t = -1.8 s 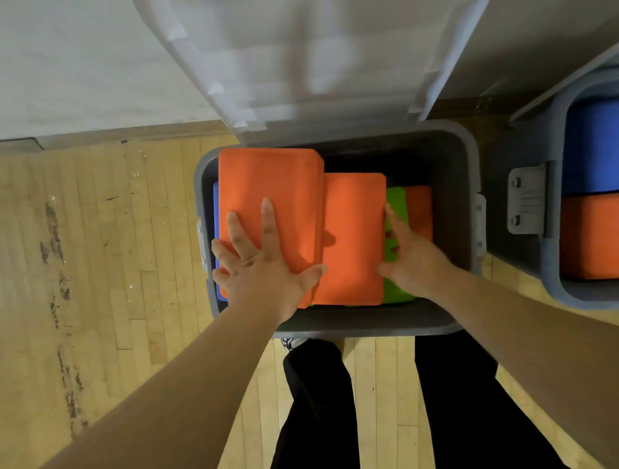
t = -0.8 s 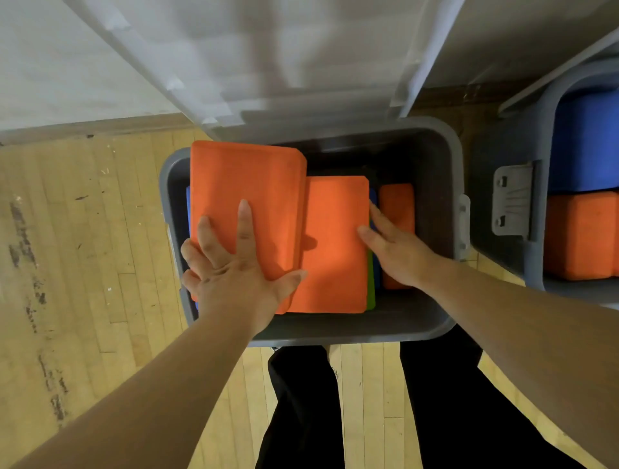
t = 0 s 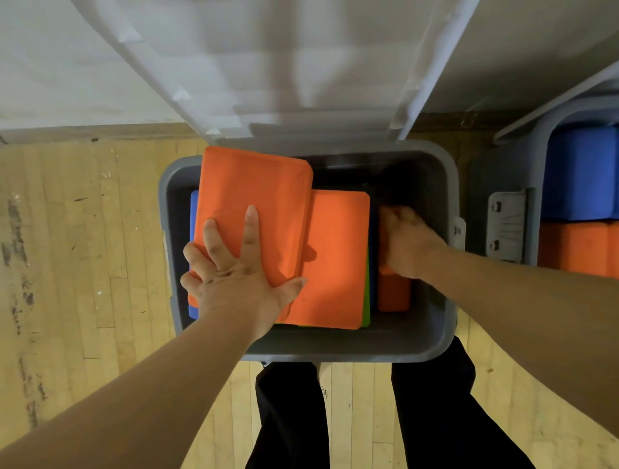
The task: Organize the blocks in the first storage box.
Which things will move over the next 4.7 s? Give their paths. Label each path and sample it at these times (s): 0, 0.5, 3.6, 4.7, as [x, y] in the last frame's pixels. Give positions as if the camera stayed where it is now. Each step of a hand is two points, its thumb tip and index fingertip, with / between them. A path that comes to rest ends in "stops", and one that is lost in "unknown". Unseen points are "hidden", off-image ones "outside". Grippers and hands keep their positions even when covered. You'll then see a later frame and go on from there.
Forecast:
orange foam block: [392, 263] [367, 304] [409, 276] [381, 300]
left hand: [307, 275]/[244, 205] [287, 296]/[240, 226] [289, 264]/[244, 249] [295, 264]/[229, 198]
right hand: [386, 255]/[388, 203] [372, 278]/[380, 232] [408, 272]/[478, 202] [382, 293]/[407, 240]

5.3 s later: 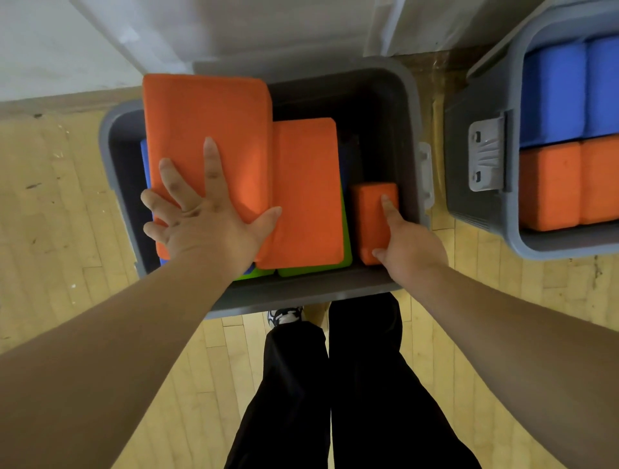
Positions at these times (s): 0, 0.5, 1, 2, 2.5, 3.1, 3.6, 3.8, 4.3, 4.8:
orange foam block: [304, 193] [298, 194] [335, 139] [373, 97] [358, 120] [339, 99] [327, 102] [313, 87] [332, 109] [333, 119]
right hand: [374, 244]/[391, 191] [300, 254]/[344, 195] [362, 170]/[419, 104] [384, 131]/[439, 27] [373, 123]/[417, 36] [346, 111]/[376, 11] [326, 125]/[348, 46] [341, 141]/[355, 50] [356, 169]/[365, 94] [346, 172]/[350, 105]

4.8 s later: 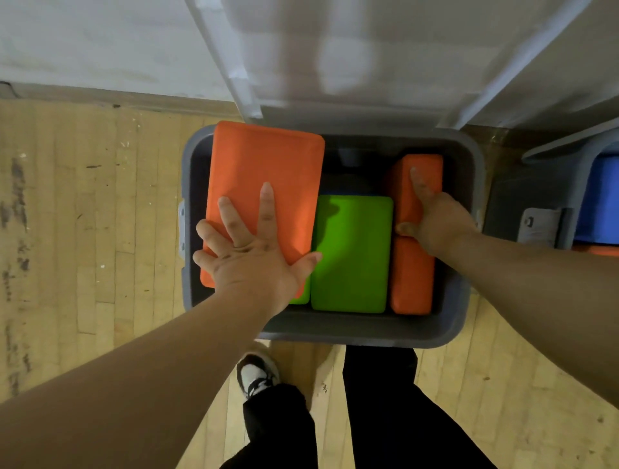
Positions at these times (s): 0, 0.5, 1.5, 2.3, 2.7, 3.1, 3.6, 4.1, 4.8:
orange foam block: [416, 193] [412, 198] [396, 310] stops
green foam block: [352, 253] [352, 253] [362, 300] [414, 295] [337, 247] [168, 288] [172, 278] [168, 285] [173, 304]
blue foam block: hidden hidden [313, 387] [313, 387] [313, 387] [313, 387] [338, 279] [329, 334] [333, 424]
left hand: [323, 251]/[260, 183] [316, 250]/[259, 187] [299, 248]/[248, 190] [288, 295]/[242, 224] [217, 336]/[140, 263] [239, 285]/[216, 213] [234, 276]/[213, 202] [228, 282]/[207, 207] [247, 301]/[225, 220]
right hand: [398, 227]/[416, 168] [398, 228]/[419, 169] [369, 292]/[402, 223] [441, 322]/[544, 300] [396, 288]/[459, 256] [334, 259]/[347, 236] [331, 236]/[346, 174] [330, 268]/[327, 194] [361, 247]/[406, 166]

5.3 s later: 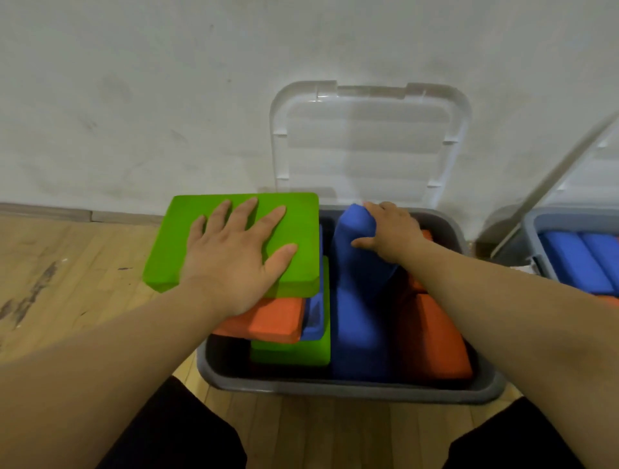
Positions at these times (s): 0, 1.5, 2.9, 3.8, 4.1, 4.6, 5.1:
green foam block: [237, 244] [241, 235] [242, 231] [242, 238] [241, 238] [239, 237] [236, 237]
blue foam block: [360, 338] [358, 329] [352, 322] [363, 319] [370, 314] [379, 293] [381, 325]
right hand: [354, 239]/[369, 201] [350, 329]/[385, 301] [348, 334]/[378, 292] [344, 340]/[377, 293] [376, 284]/[396, 260] [365, 290]/[385, 249] [372, 318]/[389, 279]

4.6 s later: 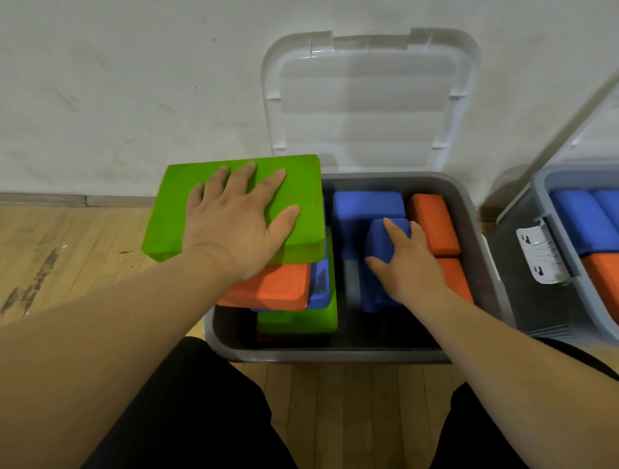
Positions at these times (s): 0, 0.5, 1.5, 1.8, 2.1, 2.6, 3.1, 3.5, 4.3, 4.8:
green foam block: [237, 210] [233, 210] [230, 210] [231, 212] [230, 215] [231, 213] [233, 212] [235, 217] [413, 216] [390, 211]
blue foam block: [366, 213] [366, 213] [356, 206] [373, 167] [371, 198] [367, 292] [358, 294] stops
blue foam block: [385, 261] [387, 293] [398, 299] stops
left hand: [293, 205]/[277, 165] [290, 204]/[274, 164] [289, 208]/[274, 169] [297, 208]/[280, 169] [298, 209]/[279, 167] [297, 205]/[279, 164] [298, 204]/[280, 164] [314, 234]/[282, 170] [300, 270]/[293, 224] [309, 269]/[297, 220]
right hand: [369, 260]/[389, 218] [378, 288]/[394, 249] [360, 208]/[346, 165] [381, 137]/[397, 88] [376, 167]/[400, 124] [348, 270]/[365, 229] [341, 302]/[352, 253] [327, 192]/[333, 183] [418, 217]/[457, 166] [370, 203]/[397, 171]

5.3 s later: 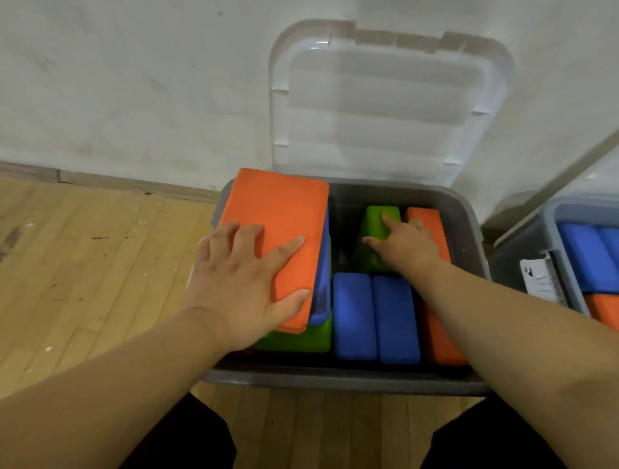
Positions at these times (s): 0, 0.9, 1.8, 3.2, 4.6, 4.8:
orange foam block: [273, 244] [267, 247] [374, 232] [372, 214] [352, 230] [353, 230]
green foam block: [379, 237] [391, 234] stops
left hand: [303, 291]/[293, 236] [276, 306]/[246, 238] [308, 320]/[298, 267] [309, 322]/[296, 266] [315, 328]/[298, 265] [314, 327]/[297, 264]
right hand: [364, 237]/[385, 218] [295, 303]/[312, 265] [376, 251]/[413, 222] [365, 199]/[387, 161] [339, 221]/[354, 197] [341, 222]/[355, 199]

